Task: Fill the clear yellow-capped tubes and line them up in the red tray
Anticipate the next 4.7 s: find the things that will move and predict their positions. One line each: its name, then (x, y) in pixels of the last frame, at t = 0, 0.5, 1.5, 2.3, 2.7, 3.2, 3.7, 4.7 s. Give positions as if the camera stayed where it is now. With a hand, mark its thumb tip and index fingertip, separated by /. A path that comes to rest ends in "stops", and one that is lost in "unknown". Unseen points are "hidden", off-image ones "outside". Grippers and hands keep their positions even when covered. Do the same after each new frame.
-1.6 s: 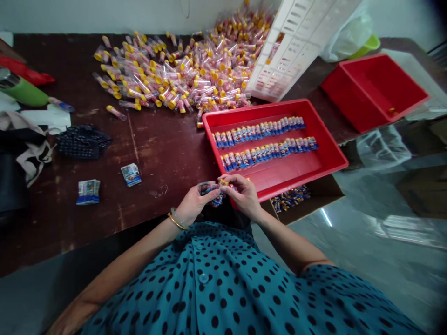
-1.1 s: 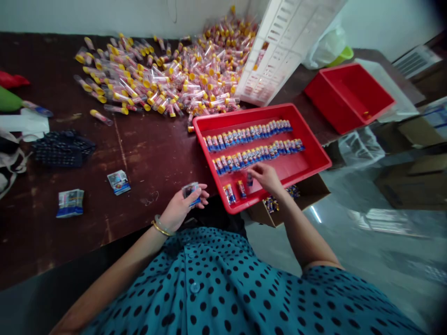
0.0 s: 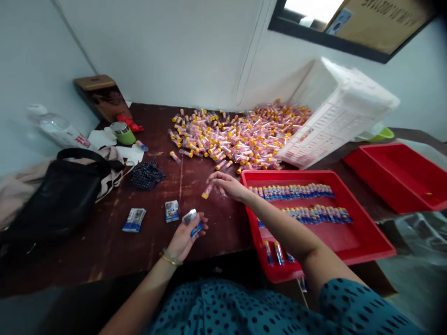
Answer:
stack of blue label sleeves: (193, 222) (208, 222) (239, 241) (243, 241) (244, 242) (252, 249) (256, 249) (255, 252)
clear yellow-capped tube: (208, 190) (220, 224) (271, 240) (294, 230) (290, 241) (281, 249) (286, 258) (306, 250)
clear yellow-capped tube: (222, 190) (234, 205) (266, 248) (297, 237) (291, 242) (283, 255) (286, 265) (314, 250)
left hand: (202, 217)/(203, 216) (223, 223)/(219, 221) (251, 245)/(249, 240) (259, 249)/(248, 245) (262, 253)/(252, 248) (267, 249)/(264, 250) stops
right hand: (211, 181)/(209, 181) (222, 229)/(224, 225) (252, 236)/(253, 238) (288, 217)/(280, 212) (280, 225)/(272, 221) (272, 237)/(270, 235) (273, 255)/(270, 252) (298, 237)/(300, 239)

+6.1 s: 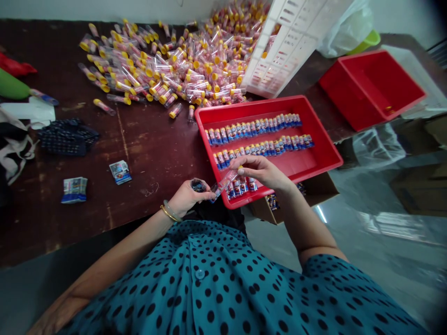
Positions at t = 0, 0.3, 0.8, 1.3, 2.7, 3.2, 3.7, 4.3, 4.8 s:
stack of blue label sleeves: (199, 186) (200, 188) (206, 188) (207, 189) (130, 195) (130, 186) (119, 197) (110, 200) (136, 192)
clear yellow-capped tube: (228, 180) (224, 183) (218, 189) (219, 190) hidden hidden hidden hidden hidden
clear yellow-capped tube: (175, 111) (175, 111) (175, 111) (175, 111) (175, 111) (132, 142) (102, 142) (139, 160) (164, 180)
left hand: (219, 195)/(209, 193) (220, 198)/(211, 194) (220, 188)/(220, 186) (223, 190)/(222, 187) (138, 187)/(146, 186) (135, 179)/(141, 176) (128, 189)/(132, 187) (114, 190)/(128, 191) (155, 190)/(153, 184)
right hand: (239, 171)/(234, 170) (232, 176)/(229, 171) (220, 192)/(220, 184) (221, 192)/(221, 188) (174, 111)/(175, 103) (147, 144)/(140, 142) (106, 147)/(106, 140) (128, 162)/(136, 162) (150, 186)/(154, 186)

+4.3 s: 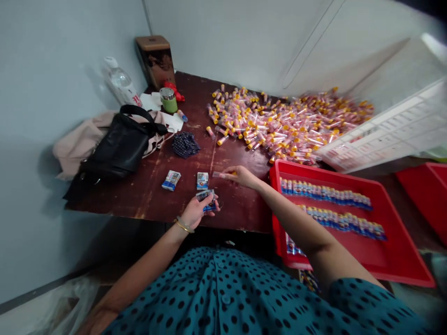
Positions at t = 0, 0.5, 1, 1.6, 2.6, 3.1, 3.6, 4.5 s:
stack of blue label sleeves: (206, 199) (228, 204) (239, 209) (240, 211) (245, 213) (242, 210) (245, 216) (259, 220)
clear yellow-capped tube: (221, 175) (244, 202) (255, 207) (280, 202) (283, 207) (265, 212) (270, 213) (272, 224)
clear yellow-capped tube: hidden hidden hidden (297, 215) (305, 214) (290, 212) (298, 213) (290, 234)
left hand: (216, 195)/(216, 198) (245, 210)/(238, 203) (256, 216)/(249, 210) (255, 221)/(247, 217) (258, 221)/(252, 220) (258, 223)/(252, 220) (260, 228)/(253, 224) (275, 226)/(271, 219)
right hand: (222, 176)/(222, 177) (241, 204)/(241, 205) (251, 210)/(252, 210) (293, 199)/(288, 197) (299, 201)/(292, 196) (278, 206)/(273, 208) (287, 205)/(284, 202) (276, 226)/(272, 221)

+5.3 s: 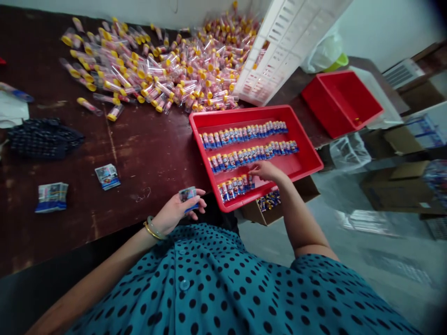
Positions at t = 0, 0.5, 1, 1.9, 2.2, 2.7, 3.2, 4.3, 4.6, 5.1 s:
stack of blue label sleeves: (189, 198) (191, 194) (175, 193) (173, 197) (175, 197) (186, 202) (184, 200) (157, 200) (122, 204) (72, 220)
clear yellow-capped tube: (220, 183) (227, 176) (201, 182) (204, 179) (206, 178) (207, 188) (200, 198) (255, 181) stops
clear yellow-capped tube: (89, 106) (89, 106) (89, 106) (89, 106) (89, 106) (89, 106) (89, 106) (89, 106) (89, 106) (115, 126)
clear yellow-capped tube: (115, 112) (115, 112) (115, 112) (115, 112) (115, 112) (115, 112) (115, 112) (115, 112) (115, 112) (134, 132)
left hand: (201, 196)/(205, 194) (203, 190)/(205, 189) (191, 192)/(190, 194) (195, 203)/(188, 202) (196, 205)/(190, 203) (201, 206)/(201, 201) (200, 198)/(201, 196) (167, 190)/(173, 194) (132, 192)/(143, 196) (67, 205)/(96, 208)
right hand: (251, 172)/(252, 172) (229, 174)/(223, 168) (196, 183)/(194, 183) (201, 170)/(198, 161) (208, 165)/(205, 162) (205, 182)/(213, 179) (200, 203)/(203, 196) (235, 156)/(236, 155) (124, 129)/(105, 123) (56, 107)/(64, 102)

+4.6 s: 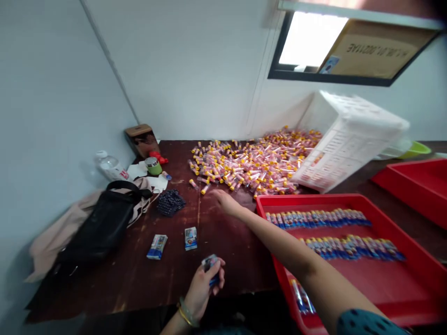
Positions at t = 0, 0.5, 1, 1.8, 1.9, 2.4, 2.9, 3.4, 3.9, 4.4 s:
stack of blue label sleeves: (212, 270) (178, 271) (176, 260) (223, 272) (224, 271) (232, 275) (246, 283) (253, 283) (261, 284) (269, 284)
clear yellow-capped tube: (194, 184) (205, 197) (217, 212) (253, 248) (258, 246) (255, 264) (257, 282) (263, 282) (358, 265) (360, 294)
clear yellow-capped tube: (205, 189) (213, 202) (222, 218) (268, 254) (278, 263) hidden hidden hidden hidden (325, 261)
left hand: (223, 261)/(224, 266) (181, 257)/(190, 265) (188, 254)/(191, 257) (243, 280)/(235, 279) (243, 281)/(235, 279) (252, 287)/(245, 285) (262, 285)/(261, 286) (268, 285)/(268, 286) (274, 281)/(274, 287) (285, 285)/(280, 286)
right hand: (218, 202)/(209, 198) (187, 184)/(190, 181) (216, 214)/(213, 210) (261, 251)/(252, 241) (267, 244)/(260, 235) (264, 260)/(263, 251) (262, 289)/(262, 280) (271, 288)/(271, 285) (352, 257)/(355, 262) (333, 265)/(326, 258)

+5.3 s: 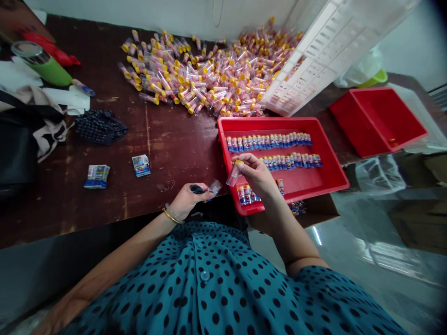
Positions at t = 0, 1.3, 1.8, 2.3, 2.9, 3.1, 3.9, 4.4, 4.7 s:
stack of blue label sleeves: (198, 190) (203, 196) (205, 194) (210, 198) (211, 192) (212, 192) (206, 191) (185, 195) (156, 195)
clear yellow-capped tube: (234, 173) (231, 178) (227, 184) (227, 192) (224, 192) (223, 194) (296, 161) (287, 182) hidden
left hand: (216, 195)/(209, 197) (222, 202)/(215, 204) (221, 198)/(220, 195) (223, 198)/(227, 197) (226, 193)/(227, 188) (227, 193)/(226, 187) (219, 190)/(220, 183) (197, 192)/(199, 186) (164, 185)/(171, 192)
right hand: (238, 164)/(238, 160) (237, 169)/(242, 167) (230, 178)/(236, 178) (235, 185)/(235, 184) (228, 194)/(230, 188) (225, 195)/(227, 191) (296, 162)/(296, 159) (285, 173)/(282, 172) (198, 129)/(195, 128)

